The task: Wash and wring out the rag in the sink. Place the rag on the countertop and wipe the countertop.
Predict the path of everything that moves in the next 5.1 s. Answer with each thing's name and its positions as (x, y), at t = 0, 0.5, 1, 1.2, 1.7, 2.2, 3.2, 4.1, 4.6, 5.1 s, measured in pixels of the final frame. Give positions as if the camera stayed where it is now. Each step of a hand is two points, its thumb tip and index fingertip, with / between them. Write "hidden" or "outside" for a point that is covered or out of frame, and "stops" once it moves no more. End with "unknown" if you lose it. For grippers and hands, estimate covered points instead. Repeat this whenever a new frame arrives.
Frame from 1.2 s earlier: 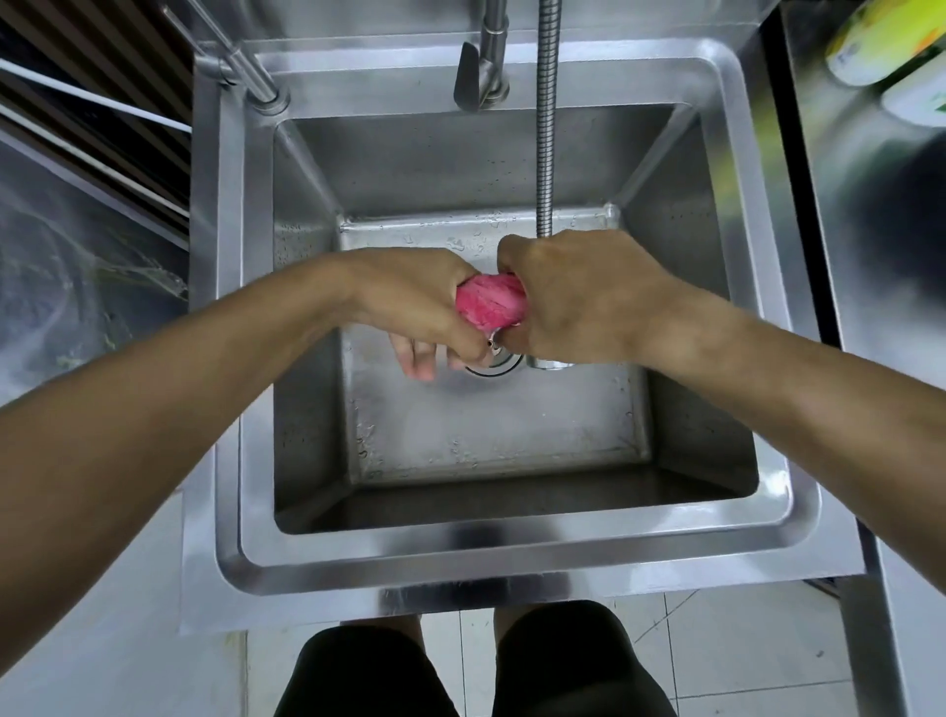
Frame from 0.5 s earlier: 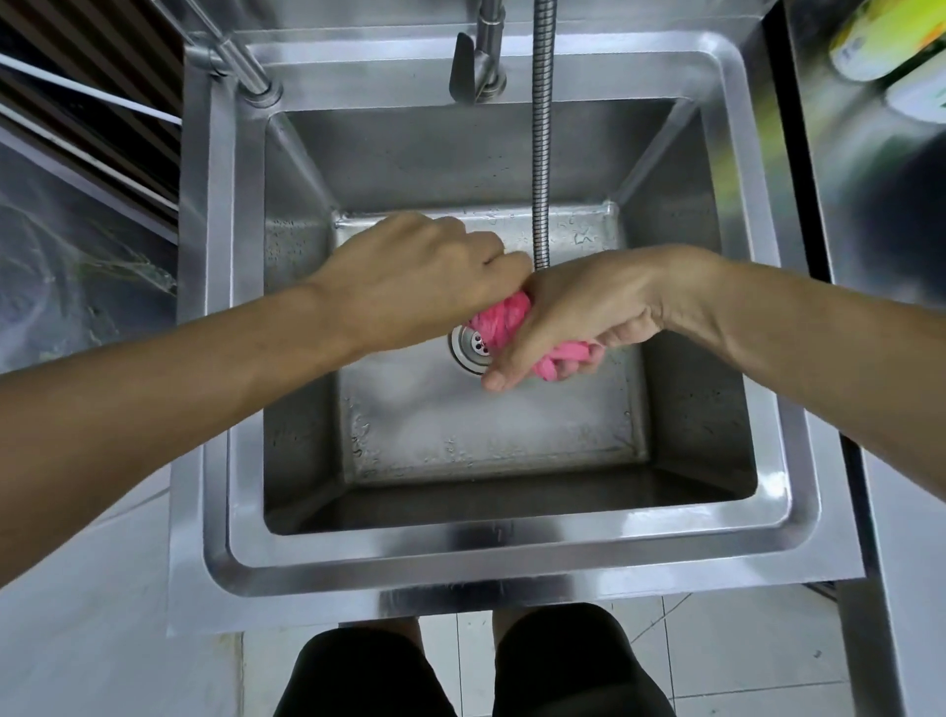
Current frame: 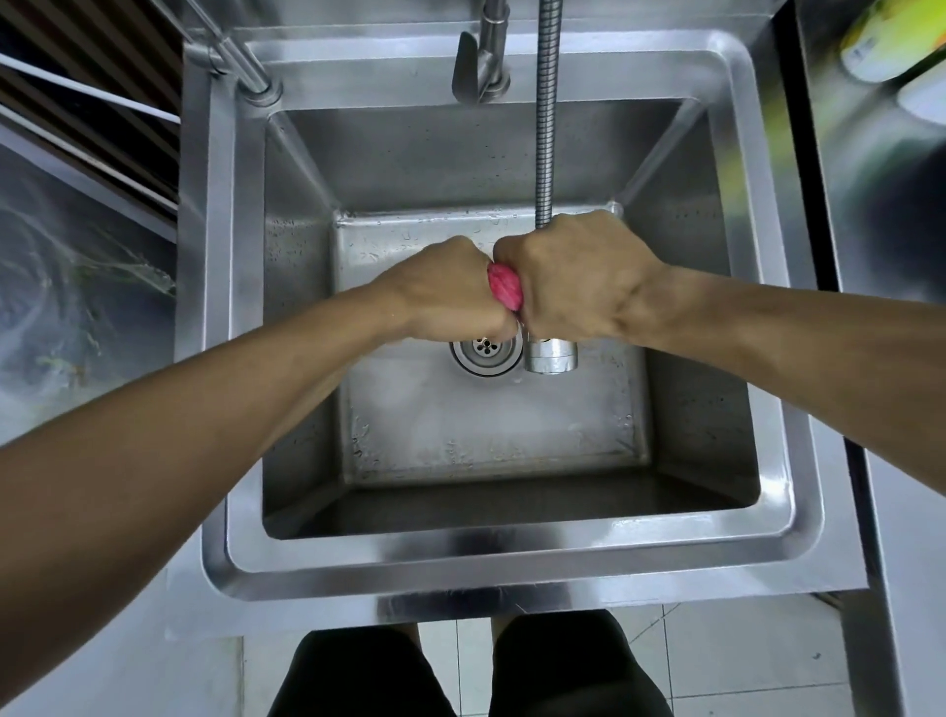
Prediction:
pink rag: (506, 287) (498, 287) (504, 297) (500, 287) (504, 274) (514, 271) (564, 354) outside outside outside
metal faucet lever handle: (467, 68) (467, 68) (467, 68) (467, 68) (442, 52) (447, 64) (447, 64) (447, 64) hidden hidden
left hand: (497, 332)/(475, 315) (490, 342)/(478, 318) (516, 354)/(497, 335) (481, 194)/(484, 205) (452, 35)/(481, 130) (480, 268)/(495, 270) (522, 306)/(517, 305) outside outside outside
right hand: (518, 283)/(507, 274) (503, 289)/(499, 281) (523, 332)/(514, 286) (522, 331)/(532, 279) (513, 320)/(534, 270) (504, 291)/(519, 275) (620, 314)/(607, 313) outside outside outside

